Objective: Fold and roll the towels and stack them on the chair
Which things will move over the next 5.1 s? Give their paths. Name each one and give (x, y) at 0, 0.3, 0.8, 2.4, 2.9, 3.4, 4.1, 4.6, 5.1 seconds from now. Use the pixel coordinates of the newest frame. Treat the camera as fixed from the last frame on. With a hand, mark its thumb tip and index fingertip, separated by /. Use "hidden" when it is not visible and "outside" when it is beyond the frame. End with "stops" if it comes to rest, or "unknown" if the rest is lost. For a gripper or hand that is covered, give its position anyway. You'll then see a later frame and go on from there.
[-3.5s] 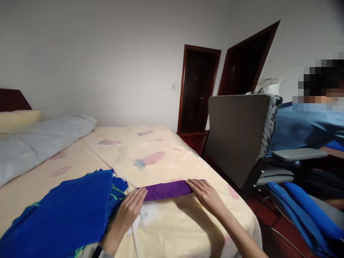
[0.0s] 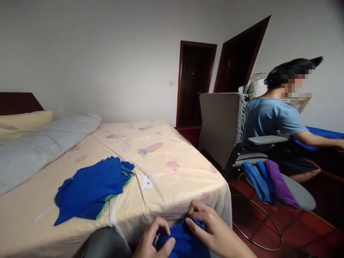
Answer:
blue towel: (183, 242) (172, 236) (153, 229) (164, 250) (162, 221) (159, 190) (153, 133) (165, 180) (162, 172)
right hand: (187, 222)/(192, 233) (189, 228)/(198, 227) (195, 244)/(191, 236) outside/(171, 253) unknown

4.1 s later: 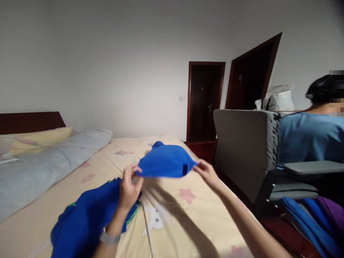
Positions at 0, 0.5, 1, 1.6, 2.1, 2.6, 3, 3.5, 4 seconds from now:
blue towel: (166, 161) (178, 225) (175, 208) (172, 197) (174, 199) (172, 185) (181, 196) (175, 208) (172, 205)
right hand: (192, 165)/(194, 168) outside unknown

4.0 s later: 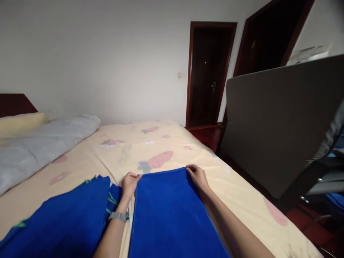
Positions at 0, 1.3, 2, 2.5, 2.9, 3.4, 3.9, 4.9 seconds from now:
blue towel: (171, 215) (169, 230) (171, 229) (171, 233) (171, 244) (171, 241) (172, 243) (169, 230)
left hand: (141, 176)/(137, 179) outside/(159, 257) outside outside outside outside outside outside
right hand: (187, 171)/(186, 170) outside/(192, 239) outside outside outside outside outside (220, 243)/(222, 250)

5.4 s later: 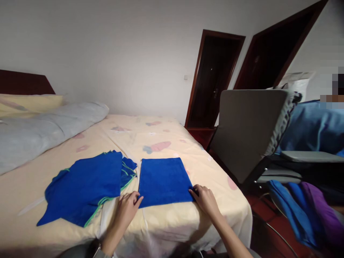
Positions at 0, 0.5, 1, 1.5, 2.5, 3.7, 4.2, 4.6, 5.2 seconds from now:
blue towel: (164, 182) (165, 180) (165, 182) (164, 182) (164, 182) (163, 175) (163, 180) (164, 177) (163, 180)
left hand: (141, 195)/(140, 196) (156, 207)/(165, 200) (142, 208)/(153, 202) (139, 208)/(146, 204) (140, 208)/(148, 200) (141, 182)/(139, 179) (139, 191)/(141, 187) (160, 197)/(167, 190) (146, 201)/(154, 192)
right hand: (191, 188)/(193, 190) (168, 206)/(161, 198) (189, 202)/(184, 195) (193, 201)/(187, 195) (190, 203)/(183, 192) (191, 178)/(189, 179) (193, 187)/(191, 182) (167, 197)/(161, 187) (186, 194)/(180, 186)

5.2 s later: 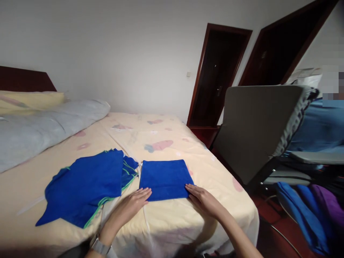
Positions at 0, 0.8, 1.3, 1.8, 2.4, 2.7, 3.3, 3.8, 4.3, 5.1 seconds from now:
blue towel: (166, 180) (166, 180) (167, 179) (165, 180) (166, 179) (166, 179) (166, 176) (165, 173) (164, 179) (165, 177)
left hand: (148, 202)/(156, 192) (147, 201)/(154, 193) (153, 200)/(161, 193) (136, 195)/(144, 194) (138, 201)/(146, 194) (139, 201)/(145, 191) (139, 189)/(143, 186) (142, 179)/(139, 176) (141, 187)/(139, 184) (152, 192)/(157, 183)
right hand: (189, 195)/(183, 186) (193, 195)/(187, 184) (177, 198)/(170, 190) (194, 193)/(187, 186) (196, 196)/(189, 189) (194, 193)/(188, 187) (197, 187)/(190, 183) (191, 176)/(189, 174) (192, 182)/(191, 175) (176, 190)/(171, 181)

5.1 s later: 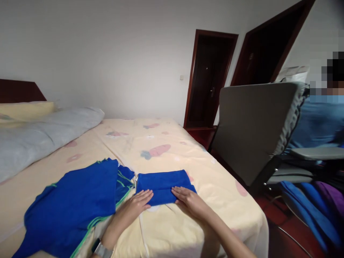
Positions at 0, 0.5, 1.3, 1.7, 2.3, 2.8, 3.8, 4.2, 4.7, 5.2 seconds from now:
left hand: (150, 205)/(155, 194) (139, 206)/(145, 197) (138, 207)/(144, 199) (155, 202)/(160, 193) unknown
right hand: (176, 201)/(170, 191) (190, 198)/(184, 187) (195, 197)/(187, 188) (165, 203)/(159, 191) (193, 197)/(187, 188) (170, 203)/(164, 192) (182, 200)/(176, 188) (195, 197)/(189, 188) (195, 190)/(188, 183) (189, 180)/(187, 180)

